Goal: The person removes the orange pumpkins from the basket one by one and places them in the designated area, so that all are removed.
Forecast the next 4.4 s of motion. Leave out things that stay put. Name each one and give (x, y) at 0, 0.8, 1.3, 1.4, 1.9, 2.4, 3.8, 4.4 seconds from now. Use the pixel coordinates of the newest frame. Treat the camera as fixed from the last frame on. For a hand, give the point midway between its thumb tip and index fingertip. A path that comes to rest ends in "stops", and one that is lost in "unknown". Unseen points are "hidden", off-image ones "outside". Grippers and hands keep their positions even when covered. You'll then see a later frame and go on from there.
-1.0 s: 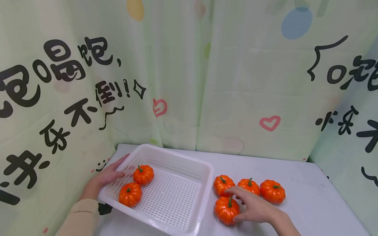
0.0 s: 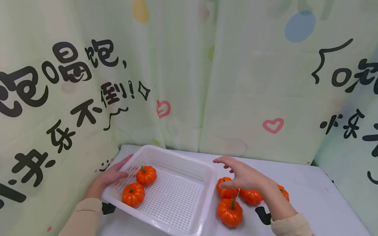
small orange pumpkin: (146, 176) (146, 176) (146, 176) (146, 176) (146, 176) (144, 177) (149, 173) (160, 161)
right hand: (220, 172) (173, 161) (158, 164) (156, 165) (149, 169) (149, 174) (155, 172) (165, 160)

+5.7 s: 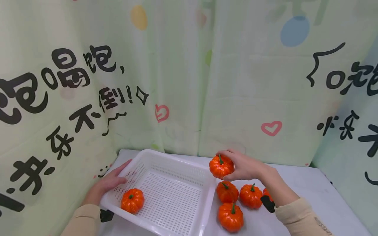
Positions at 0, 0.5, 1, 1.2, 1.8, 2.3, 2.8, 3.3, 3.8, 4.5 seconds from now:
small orange pumpkin: (221, 167) (237, 177) (253, 189) (256, 194) (261, 209) (261, 219) stops
right hand: (224, 166) (239, 176) (252, 187) (255, 192) (259, 208) (259, 216) (257, 218) (258, 219) (263, 210) (251, 186)

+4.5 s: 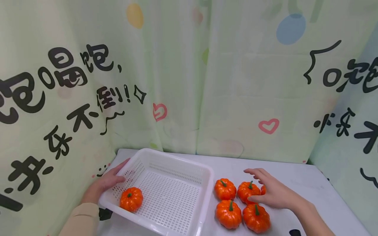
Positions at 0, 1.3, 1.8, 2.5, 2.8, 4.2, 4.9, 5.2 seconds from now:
small orange pumpkin: (131, 199) (131, 199) (131, 199) (131, 199) (131, 199) (131, 199) (142, 184) (153, 174)
right hand: (248, 183) (176, 157) (155, 166) (144, 177) (141, 186) (136, 197) (148, 182) (159, 173)

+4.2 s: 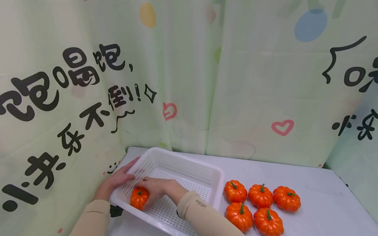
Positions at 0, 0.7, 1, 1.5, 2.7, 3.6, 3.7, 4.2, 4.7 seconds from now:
small orange pumpkin: (140, 197) (151, 183) (162, 173) (186, 165) (255, 179) (296, 211) (297, 215) (301, 225) (300, 226)
right hand: (145, 196) (157, 182) (168, 172) (190, 164) (256, 177) (296, 207) (297, 210) (299, 220) (298, 221)

